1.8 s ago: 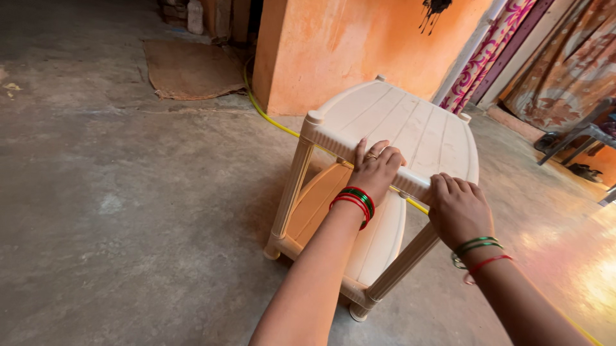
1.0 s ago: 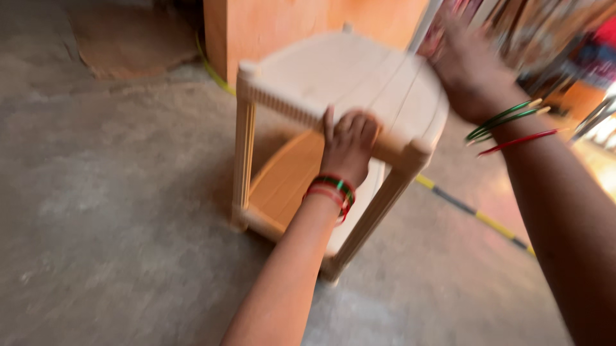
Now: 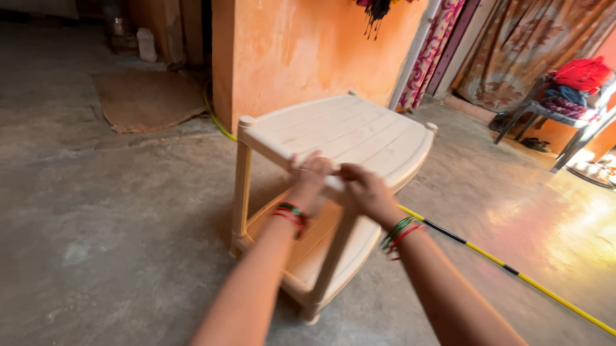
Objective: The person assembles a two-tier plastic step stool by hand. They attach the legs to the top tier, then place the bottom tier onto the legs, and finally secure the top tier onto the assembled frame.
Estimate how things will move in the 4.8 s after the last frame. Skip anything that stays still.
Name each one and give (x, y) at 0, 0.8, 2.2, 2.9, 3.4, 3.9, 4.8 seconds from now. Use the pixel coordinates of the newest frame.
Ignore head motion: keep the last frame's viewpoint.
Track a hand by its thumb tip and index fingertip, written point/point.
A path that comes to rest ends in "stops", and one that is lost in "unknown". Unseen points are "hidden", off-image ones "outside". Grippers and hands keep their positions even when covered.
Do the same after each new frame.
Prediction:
beige two-tier plastic stool: (337, 149) (335, 140) (320, 156) (321, 158) (333, 147) (334, 147) (304, 131)
left hand: (317, 190)/(332, 167) (321, 162)/(321, 163) (399, 234)/(397, 181) (417, 205)/(420, 193) (348, 193)/(371, 177) (390, 190)/(391, 183) (308, 175)/(318, 156)
right hand: (349, 180)/(342, 167) (367, 175)/(365, 162) (440, 129)/(452, 107) (421, 177)/(436, 155) (395, 201)/(388, 175) (391, 215)/(395, 184) (344, 177)/(350, 166)

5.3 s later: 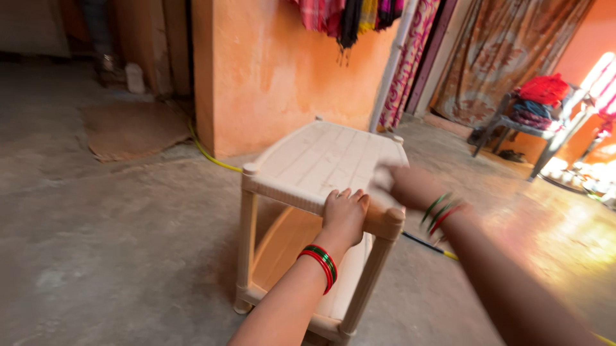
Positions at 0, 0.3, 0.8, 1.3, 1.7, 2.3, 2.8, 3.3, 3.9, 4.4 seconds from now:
beige two-tier plastic stool: (327, 173) (345, 172) (350, 176) (356, 184) (338, 178) (354, 189) (369, 183) (355, 181) (356, 189) (352, 188)
left hand: (353, 216)/(362, 196) (374, 218)/(385, 209) (388, 228)/(399, 218) (318, 241)/(334, 201) (356, 217)/(353, 217) (307, 156)/(288, 136) (319, 168)/(293, 137) (282, 160)/(262, 131) (466, 254)/(430, 187) (432, 251)/(444, 206)
right hand: (381, 187)/(378, 163) (394, 185)/(409, 167) (393, 199)/(406, 177) (338, 236)/(340, 216) (387, 210)/(385, 201) (348, 185)/(367, 173) (341, 192)/(356, 178) (444, 196)/(460, 202) (468, 207)/(488, 200) (481, 220)/(480, 223)

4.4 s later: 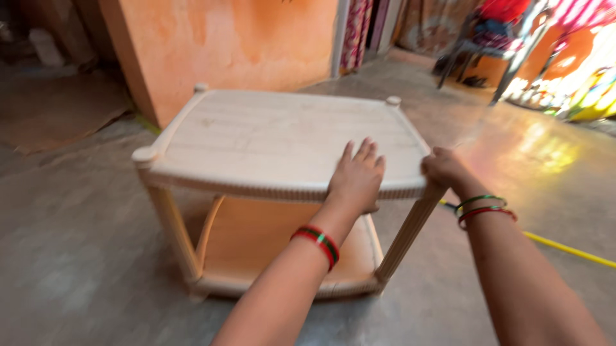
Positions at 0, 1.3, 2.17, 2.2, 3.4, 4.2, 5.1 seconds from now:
beige two-tier plastic stool: (289, 149) (292, 152) (295, 159) (296, 158) (350, 146) (345, 145) (303, 135)
left hand: (368, 207)/(378, 157) (326, 211)/(325, 184) (280, 174)/(261, 180) (279, 171)/(260, 172) (407, 183)/(392, 171) (358, 192)/(381, 160) (245, 141)/(246, 150)
right hand: (425, 163)/(425, 166) (342, 212)/(345, 205) (360, 179)/(357, 181) (362, 179)/(359, 181) (480, 109)/(503, 92) (425, 179)/(419, 174) (328, 184)/(338, 171)

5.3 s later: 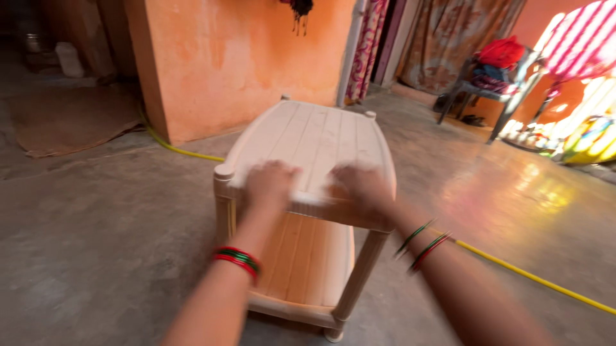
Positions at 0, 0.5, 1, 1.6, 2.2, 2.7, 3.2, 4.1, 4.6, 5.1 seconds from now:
beige two-tier plastic stool: (313, 163) (309, 167) (329, 158) (331, 157) (313, 168) (303, 165) (327, 173) (408, 178) (409, 165) (409, 165)
left hand: (294, 169)/(281, 171) (300, 183)/(288, 161) (278, 139)/(268, 146) (226, 141)/(228, 134) (402, 213)/(376, 182) (373, 229)/(367, 181) (361, 205)/(378, 195) (377, 215)/(394, 176) (397, 215)/(410, 179) (438, 242)/(452, 213)
right hand: (326, 182)/(325, 169) (369, 173)/(373, 159) (271, 181)/(270, 172) (341, 198)/(346, 181) (446, 174)/(437, 175) (427, 185)/(445, 164) (446, 206)/(446, 204) (447, 224)/(460, 205) (406, 233)/(446, 196) (431, 260)/(461, 225)

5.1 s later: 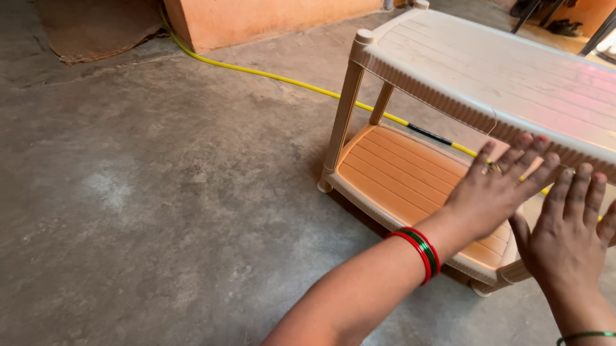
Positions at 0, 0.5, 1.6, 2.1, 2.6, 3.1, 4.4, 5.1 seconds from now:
beige two-tier plastic stool: (496, 86) (496, 86) (496, 86) (496, 86) (505, 104) (502, 98) (498, 87) (515, 95)
left hand: (520, 192)/(553, 157) (439, 203)/(460, 168) (361, 241)/(367, 202) (435, 146)/(411, 134) (474, 107)/(432, 120) (458, 108)/(437, 116) (459, 106)/(439, 107) (457, 118)/(451, 115)
right hand: (512, 214)/(566, 174) (452, 229)/(493, 186) (377, 246)/(396, 203) (532, 161)/(504, 160) (588, 146)/(567, 131) (540, 151)/(547, 156) (539, 143)/(544, 148) (546, 163)/(547, 162)

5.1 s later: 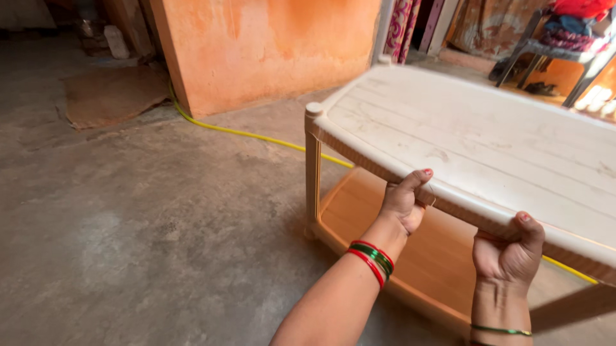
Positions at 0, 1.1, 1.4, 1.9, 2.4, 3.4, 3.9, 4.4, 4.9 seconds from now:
beige two-tier plastic stool: (467, 154) (491, 137) stops
left hand: (427, 174)/(422, 170) (469, 214)/(492, 164) (540, 220)/(580, 172) (586, 299)/outside (546, 294)/(586, 246) (357, 232)/(362, 185) (368, 265)/(379, 219) (425, 311)/(441, 266) (457, 264)/(448, 242)
right hand: (519, 217)/(522, 216) (470, 222)/(521, 192) (529, 234)/(613, 190) outside (538, 298)/(602, 252) (353, 236)/(388, 190) (388, 268)/(408, 226) (436, 312)/(455, 267) (520, 288)/(483, 260)

